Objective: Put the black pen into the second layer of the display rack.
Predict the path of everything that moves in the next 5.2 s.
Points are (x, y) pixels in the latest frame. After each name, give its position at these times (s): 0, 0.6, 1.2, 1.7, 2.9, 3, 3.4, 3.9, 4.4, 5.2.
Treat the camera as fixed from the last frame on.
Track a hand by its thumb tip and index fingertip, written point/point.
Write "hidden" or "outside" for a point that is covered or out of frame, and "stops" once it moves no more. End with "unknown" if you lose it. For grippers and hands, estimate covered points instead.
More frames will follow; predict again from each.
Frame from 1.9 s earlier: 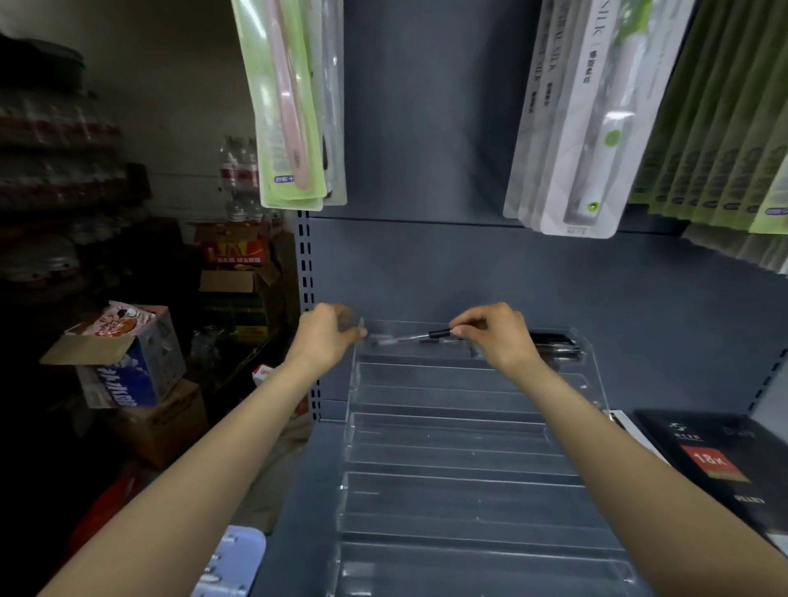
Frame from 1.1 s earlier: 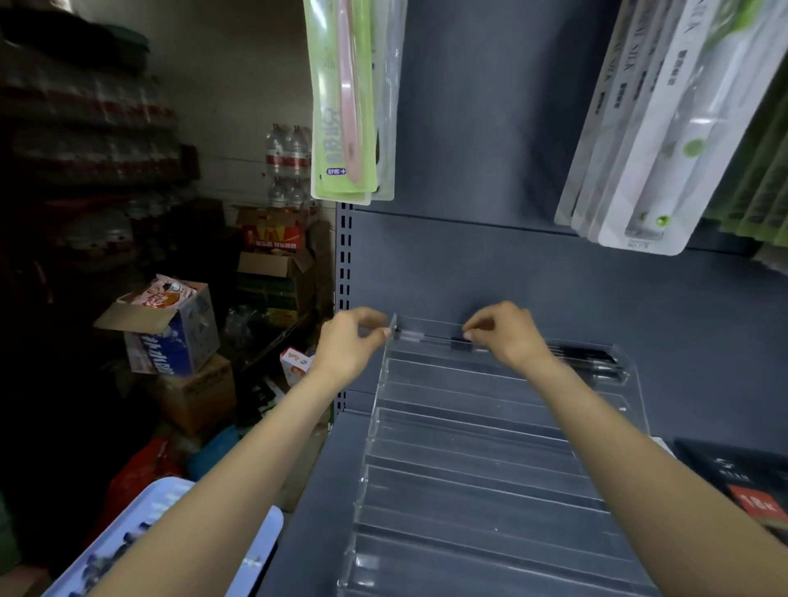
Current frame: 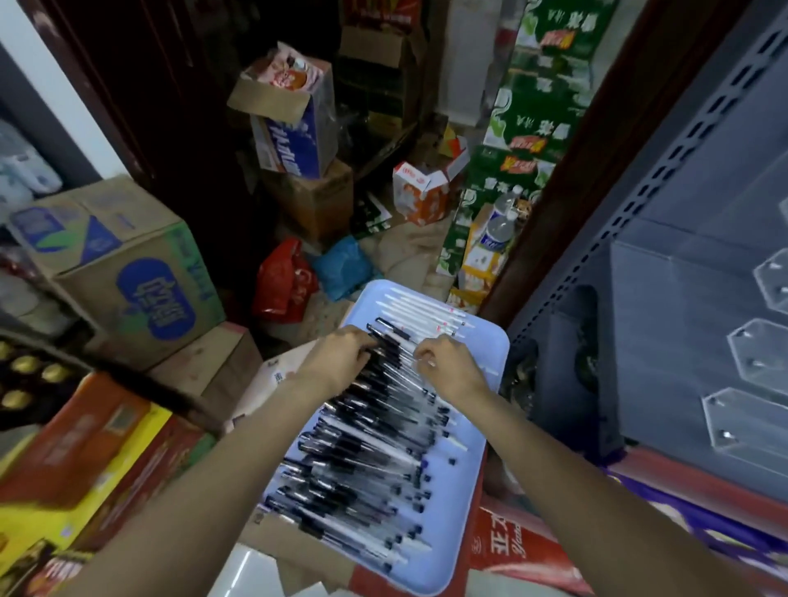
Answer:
black gel pen: hidden (395, 364) (428, 300) outside outside outside outside outside outside outside
black gel pen: hidden (387, 368) (417, 298) outside outside outside outside outside outside outside
left hand: (366, 352)/(374, 339) (359, 353)/(366, 336) (397, 315)/(383, 296) (677, 257)/(664, 273) outside outside outside outside outside outside
right hand: (417, 361)/(415, 357) (412, 373)/(416, 366) (428, 334)/(429, 330) (746, 205)/(767, 198) outside outside outside outside outside outside

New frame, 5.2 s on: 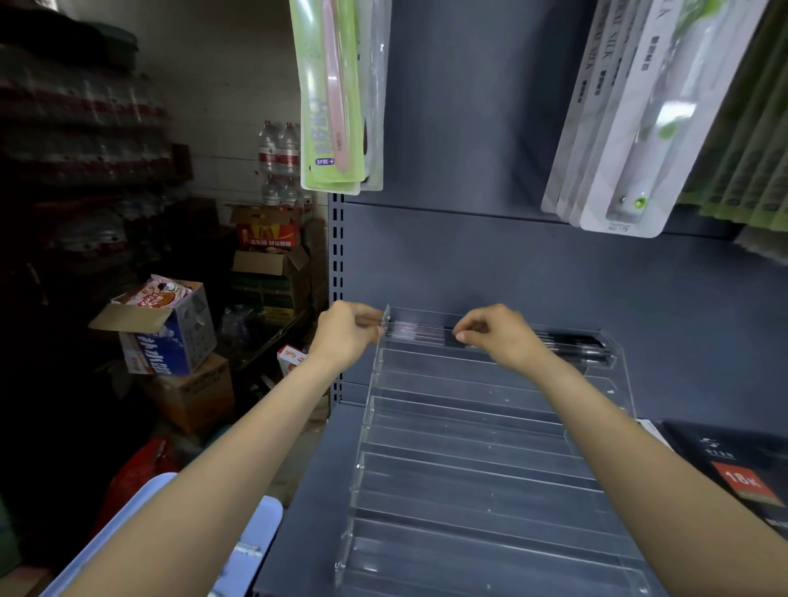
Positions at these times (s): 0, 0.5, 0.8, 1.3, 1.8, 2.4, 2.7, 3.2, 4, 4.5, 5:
black gel pen: hidden hidden hidden hidden (173, 533) (169, 422) (230, 392) (434, 334) (439, 318) (438, 326) (438, 326)
black gel pen: hidden hidden hidden hidden (159, 540) (160, 422) (225, 388) (390, 322) (394, 304) (404, 311) (451, 313)
left hand: (381, 326)/(383, 312) (270, 376)/(279, 370) (135, 474)/(143, 466) (110, 533)/(135, 521) (133, 532)/(133, 528) (168, 425)/(173, 432) (229, 383)/(237, 395) (396, 328)/(392, 340) (387, 305)/(389, 302) (394, 306)/(398, 301) (388, 317)/(373, 294)
right hand: (458, 334)/(454, 336) (326, 364)/(310, 357) (181, 467)/(177, 461) (194, 543)/(196, 544) (199, 545)/(201, 549) (180, 452)/(179, 452) (239, 389)/(258, 378) (461, 326)/(472, 324) (473, 320)/(471, 319) (464, 298)/(458, 295) (491, 308)/(487, 305)

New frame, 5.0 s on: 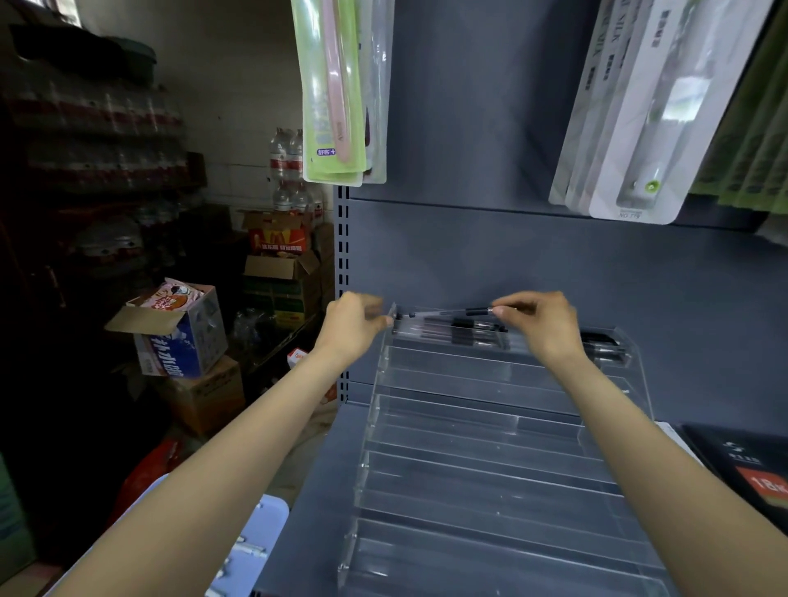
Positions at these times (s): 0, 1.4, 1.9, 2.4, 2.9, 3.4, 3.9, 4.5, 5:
black gel pen: hidden hidden (158, 566) (166, 567) (188, 502) (344, 514) (543, 421) (580, 373) (558, 389)
black gel pen: hidden hidden (128, 558) (124, 565) (130, 483) (312, 427) (509, 426) (538, 347) (537, 370)
left hand: (392, 316)/(377, 294) (118, 466)/(131, 466) (85, 563)/(117, 549) (90, 560)/(113, 551) (145, 499)/(128, 523) (333, 452)/(326, 469) (542, 437)/(514, 421) (562, 373)/(556, 372) (540, 373)/(537, 374)
right hand: (496, 307)/(493, 304) (142, 466)/(148, 458) (151, 573)/(158, 566) (158, 565)/(160, 568) (159, 511)/(159, 513) (318, 493)/(311, 503) (593, 387)/(601, 350) (644, 372)/(644, 359) (631, 401)/(624, 367)

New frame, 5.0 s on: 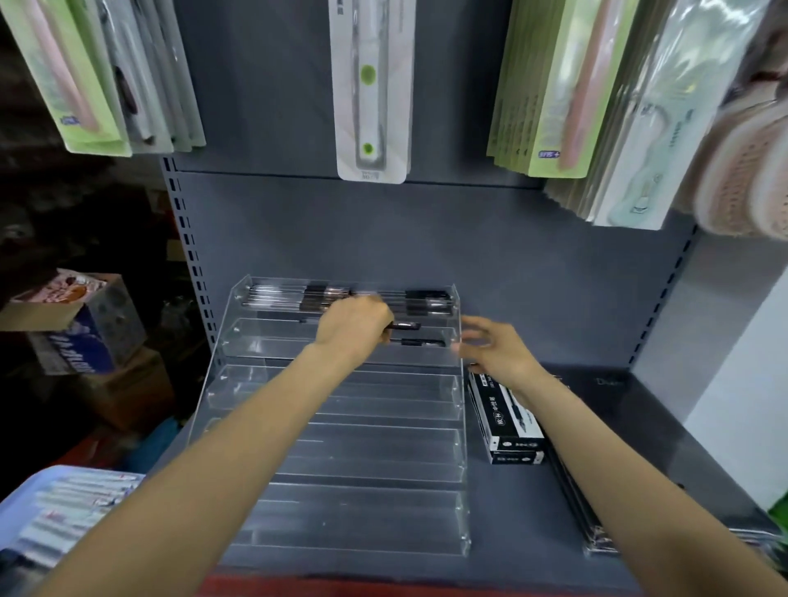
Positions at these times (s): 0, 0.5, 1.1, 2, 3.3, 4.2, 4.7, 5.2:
black gel pen: (379, 325) (397, 316) (397, 342) (393, 349) hidden hidden hidden hidden
black gel pen: hidden hidden hidden hidden hidden outside outside (309, 434)
black gel pen: hidden hidden hidden hidden hidden outside outside (249, 409)
left hand: (380, 328)/(381, 329) (405, 322)/(395, 321) (362, 333)/(374, 335) (348, 358)/(355, 347) outside outside outside (285, 438)/(278, 442)
right hand: (449, 344)/(453, 316) (443, 315)/(448, 291) (443, 334)/(437, 333) (439, 369)/(434, 352) outside outside outside/(15, 491) (371, 414)/(363, 412)

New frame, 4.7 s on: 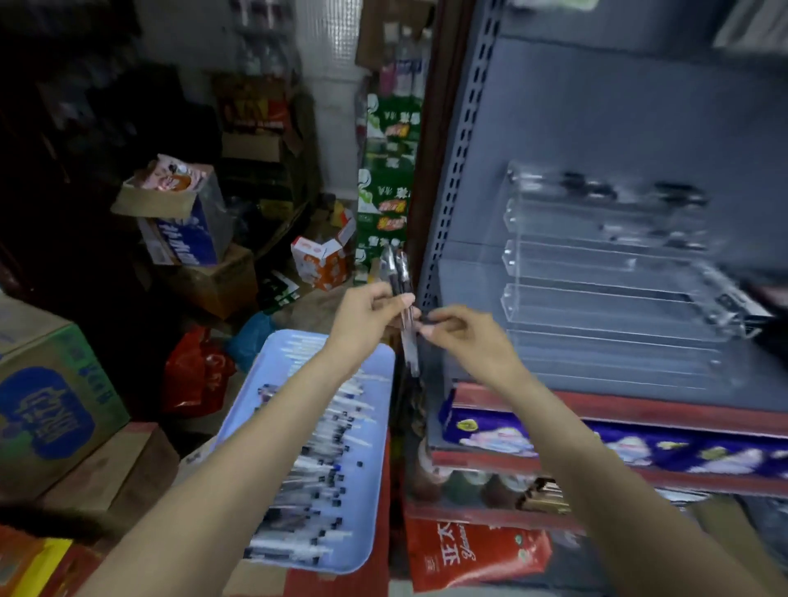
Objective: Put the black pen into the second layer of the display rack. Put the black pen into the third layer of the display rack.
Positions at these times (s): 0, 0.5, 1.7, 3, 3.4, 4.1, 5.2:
black gel pen: (408, 308) (742, 282) (693, 228) (693, 238) (693, 238) hidden hidden
black gel pen: (400, 304) (673, 262) (656, 220) (688, 227) (683, 231) hidden hidden
left hand: (410, 300)/(394, 315) (704, 287)/(696, 290) (672, 226)/(641, 234) (672, 217)/(654, 235) (660, 235)/(657, 224) (531, 330)/(524, 316) (271, 407)/(273, 374)
right hand: (419, 327)/(421, 321) (758, 275)/(766, 272) (725, 243)/(713, 233) (723, 238)/(706, 226) (723, 240)/(706, 223) (596, 321)/(574, 309) (326, 412)/(327, 398)

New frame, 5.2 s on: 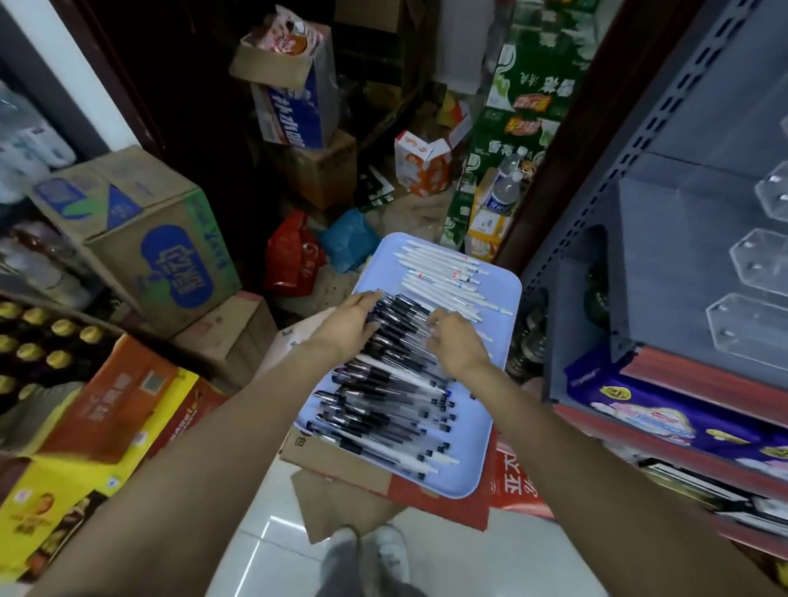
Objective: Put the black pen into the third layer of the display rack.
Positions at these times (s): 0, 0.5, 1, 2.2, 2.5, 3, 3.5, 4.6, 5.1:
black gel pen: hidden (405, 316) (415, 305) outside outside outside outside stops
black gel pen: hidden (396, 314) (404, 299) outside outside outside outside outside outside
left hand: (374, 320)/(378, 286) (381, 306)/(376, 296) (388, 286)/(391, 284) outside outside outside outside outside (766, 156)/(776, 149)
right hand: (429, 337)/(430, 322) (423, 335)/(432, 336) (431, 314)/(432, 311) outside outside outside outside outside outside

